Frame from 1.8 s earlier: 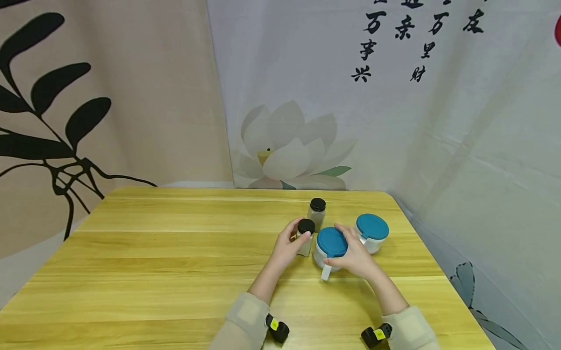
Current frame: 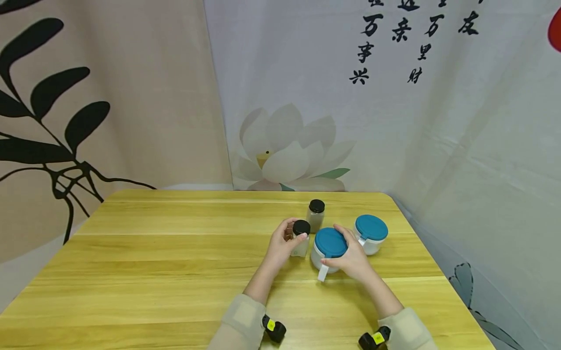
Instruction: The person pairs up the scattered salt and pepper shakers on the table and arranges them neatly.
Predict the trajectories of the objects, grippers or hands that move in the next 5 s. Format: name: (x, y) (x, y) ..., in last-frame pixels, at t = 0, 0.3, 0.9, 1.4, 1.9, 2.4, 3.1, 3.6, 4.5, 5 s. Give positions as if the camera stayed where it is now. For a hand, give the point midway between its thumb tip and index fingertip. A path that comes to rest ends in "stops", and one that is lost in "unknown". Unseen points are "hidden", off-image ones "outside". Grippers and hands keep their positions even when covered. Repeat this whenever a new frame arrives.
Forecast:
glass shaker with black cap: (300, 239) (298, 236) (295, 234) (295, 233) (286, 235) (277, 237) (269, 238) (260, 241) (245, 243) (235, 246)
white seasoning pot with blue lid: (330, 251) (329, 251) (330, 249) (330, 248) (321, 247) (314, 244) (308, 245) (302, 245) (292, 248) (286, 250)
left hand: (298, 226) (295, 224) (293, 221) (292, 221) (283, 222) (274, 224) (266, 226) (256, 228) (241, 231) (229, 234)
right hand: (322, 241) (321, 241) (322, 240) (321, 239) (313, 236) (306, 234) (299, 235) (293, 236) (281, 240) (278, 243)

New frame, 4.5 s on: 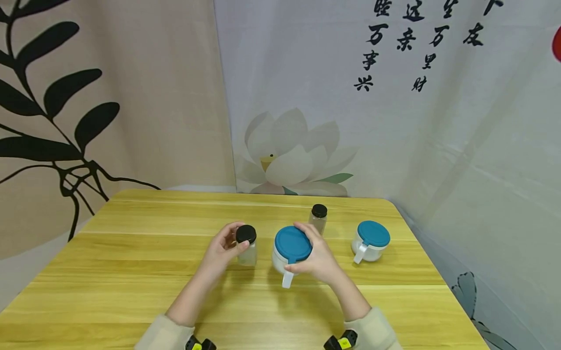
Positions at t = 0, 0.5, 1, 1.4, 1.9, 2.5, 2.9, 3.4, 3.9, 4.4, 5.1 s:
glass shaker with black cap: (246, 245) (236, 248) (227, 249) (215, 244) (210, 246) (202, 249) (200, 252) (198, 253) (195, 255) stops
white seasoning pot with blue lid: (293, 252) (287, 254) (280, 255) (274, 256) (265, 256) (257, 256) (251, 257) (245, 258) (238, 259) (234, 260) (232, 261)
left hand: (243, 234) (231, 236) (221, 237) (209, 233) (204, 235) (195, 238) (193, 239) (191, 242) (187, 243) stops
right hand: (283, 243) (279, 246) (271, 247) (264, 248) (255, 247) (247, 248) (241, 249) (235, 250) (229, 252) (224, 252) (222, 253)

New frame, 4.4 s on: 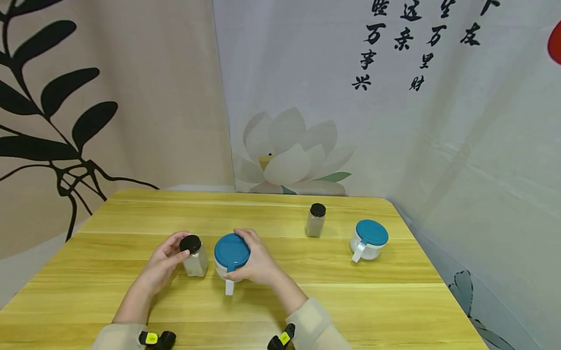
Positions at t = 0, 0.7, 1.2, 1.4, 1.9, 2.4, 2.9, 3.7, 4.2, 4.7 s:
left hand: (186, 244) (185, 245) (185, 245) (185, 245) (185, 246) (185, 246) (187, 244) (189, 237) (188, 230) (188, 227)
right hand: (223, 251) (221, 252) (220, 253) (219, 252) (222, 250) (222, 249) (225, 250) (230, 246) (236, 244) (244, 243)

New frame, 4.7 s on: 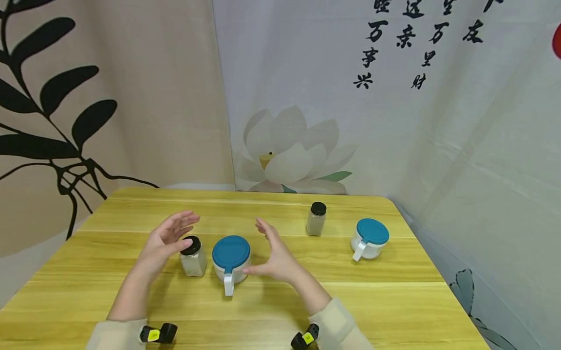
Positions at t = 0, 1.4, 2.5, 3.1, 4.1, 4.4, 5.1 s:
left hand: (188, 226) (211, 226) (247, 220) (260, 215) (279, 214) (285, 210) (296, 204)
right hand: (244, 242) (270, 230) (318, 210) (339, 206) (371, 206) (375, 207) (379, 211)

